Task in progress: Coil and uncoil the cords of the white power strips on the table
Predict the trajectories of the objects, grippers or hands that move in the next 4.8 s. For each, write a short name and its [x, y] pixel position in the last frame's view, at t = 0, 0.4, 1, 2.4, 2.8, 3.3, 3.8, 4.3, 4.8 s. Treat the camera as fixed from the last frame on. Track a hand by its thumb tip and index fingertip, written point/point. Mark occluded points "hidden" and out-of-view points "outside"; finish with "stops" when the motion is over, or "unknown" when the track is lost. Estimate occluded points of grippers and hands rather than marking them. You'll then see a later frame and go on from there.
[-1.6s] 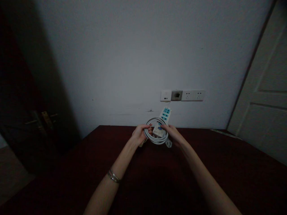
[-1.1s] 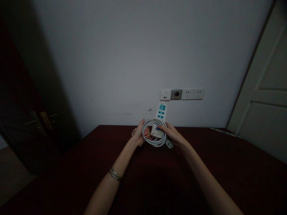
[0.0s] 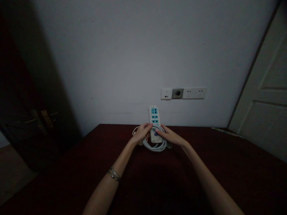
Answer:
white power strip with blue sockets and coiled cord: [156, 128] [152, 128] [152, 130] [186, 144] [221, 147] [221, 148] stops
left hand: [153, 124]/[154, 129] [148, 122]/[150, 128] [151, 125]/[152, 129] [159, 136]/[163, 140] [156, 136]/[161, 139] [156, 137]/[160, 139] [156, 138]/[159, 139] [144, 128]/[145, 126] [138, 135]/[135, 137]
right hand: [156, 130]/[154, 127] [155, 129]/[151, 127] [156, 130]/[153, 129] [190, 142]/[188, 139] [225, 145]/[222, 146] [227, 147]/[225, 149] unknown

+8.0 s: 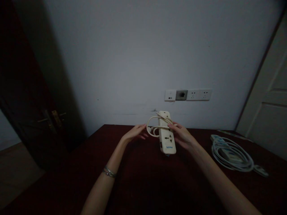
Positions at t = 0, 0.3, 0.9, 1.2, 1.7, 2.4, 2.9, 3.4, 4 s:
cream power strip with cord: [166, 133] [168, 132] [166, 133] [164, 136] [165, 136] [162, 138] [161, 139] [161, 140] [158, 141]
left hand: [147, 125]/[149, 129] [149, 126]/[152, 128] [150, 126]/[151, 130] [150, 125]/[152, 129] [151, 125]/[152, 124] [151, 128]/[150, 122] [151, 126]/[150, 125] [148, 124]/[151, 127] [150, 128]/[153, 132]
right hand: [168, 125]/[167, 122] [169, 124]/[169, 121] [166, 127]/[167, 121] [165, 128]/[164, 126] [165, 128]/[165, 127] [164, 128]/[162, 129] [161, 130]/[162, 128] [161, 130]/[161, 131] [159, 131]/[159, 129]

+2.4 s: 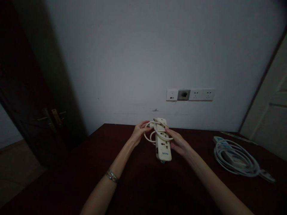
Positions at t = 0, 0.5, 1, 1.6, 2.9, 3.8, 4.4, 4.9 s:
cream power strip with cord: [162, 140] [162, 140] [161, 141] [158, 143] [148, 123] [145, 125] [154, 137] [157, 139]
left hand: [151, 129]/[150, 122] [152, 126]/[150, 126] [148, 125]/[151, 127] [151, 129]/[153, 133] [140, 118]/[142, 120] [138, 119]/[138, 118] [149, 127]/[148, 123] [152, 129]/[152, 126]
right hand: [165, 129]/[162, 130] [161, 131]/[162, 129] [162, 131]/[162, 132] [160, 132]/[160, 130] [152, 154]/[151, 143] [174, 140]/[172, 134] [169, 133]/[169, 124] [167, 137]/[164, 125]

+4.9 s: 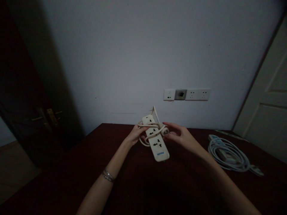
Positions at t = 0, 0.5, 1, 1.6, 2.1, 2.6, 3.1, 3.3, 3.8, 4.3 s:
cream power strip with cord: [155, 137] [153, 140] [152, 144] [152, 143] [153, 138] [155, 135] [153, 136] [152, 138] [153, 137] [151, 133]
left hand: [150, 128]/[150, 125] [149, 130]/[151, 127] [151, 132]/[152, 133] [150, 130]/[152, 131] [148, 127]/[150, 128] [147, 126]/[149, 127] [148, 127]/[150, 126] [148, 128]/[150, 128] [150, 135]/[152, 130] [151, 130]/[151, 124]
right hand: [164, 136]/[161, 124] [165, 144]/[163, 131] [161, 150]/[166, 140] [160, 144]/[164, 139] [165, 136]/[163, 135] [167, 134]/[163, 132] [164, 139]/[161, 130] [166, 131]/[162, 125] [172, 130]/[170, 118] [190, 122]/[189, 105]

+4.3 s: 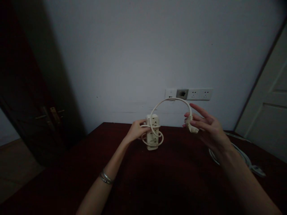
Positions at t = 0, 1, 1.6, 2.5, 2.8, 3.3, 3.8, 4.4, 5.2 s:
cream power strip with cord: [152, 132] [146, 120] [150, 124] [150, 119] [146, 119] [144, 119] [135, 116] [138, 119] [160, 145]
left hand: [152, 129]/[152, 123] [136, 117]/[138, 119] [141, 120]/[144, 121] [139, 119]/[142, 119] [137, 120]/[139, 120] [136, 121]/[137, 120] [128, 119]/[130, 118] [131, 120]/[132, 121] [154, 137]/[155, 139]
right hand: [191, 122]/[191, 105] [203, 121]/[204, 115] [185, 119]/[189, 117] [171, 124]/[176, 125] [169, 124]/[170, 130] [163, 138]/[166, 132] [183, 149]/[176, 148] [199, 139]/[187, 139] [195, 130]/[184, 129]

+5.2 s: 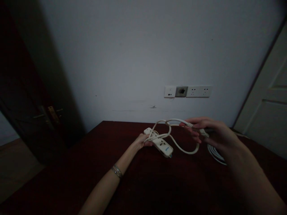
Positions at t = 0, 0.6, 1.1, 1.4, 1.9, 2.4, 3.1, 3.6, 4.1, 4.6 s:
cream power strip with cord: [159, 143] [160, 147] [159, 148] [159, 149] [157, 151] [159, 151] [158, 150] stops
left hand: [154, 135]/[154, 137] [153, 139]/[152, 142] [151, 142]/[150, 144] [141, 127]/[142, 125] [152, 124]/[154, 127] [153, 130]/[154, 134] [151, 129]/[153, 130] [143, 119]/[143, 122] [139, 116]/[141, 117] [142, 119]/[142, 118]
right hand: [194, 127]/[183, 126] [181, 131]/[169, 129] [177, 134]/[165, 131] [175, 135]/[165, 133] [174, 132]/[163, 129] [171, 128]/[160, 123] [209, 113]/[194, 106] [196, 133]/[190, 127] [188, 152]/[177, 145] [175, 123]/[171, 125]

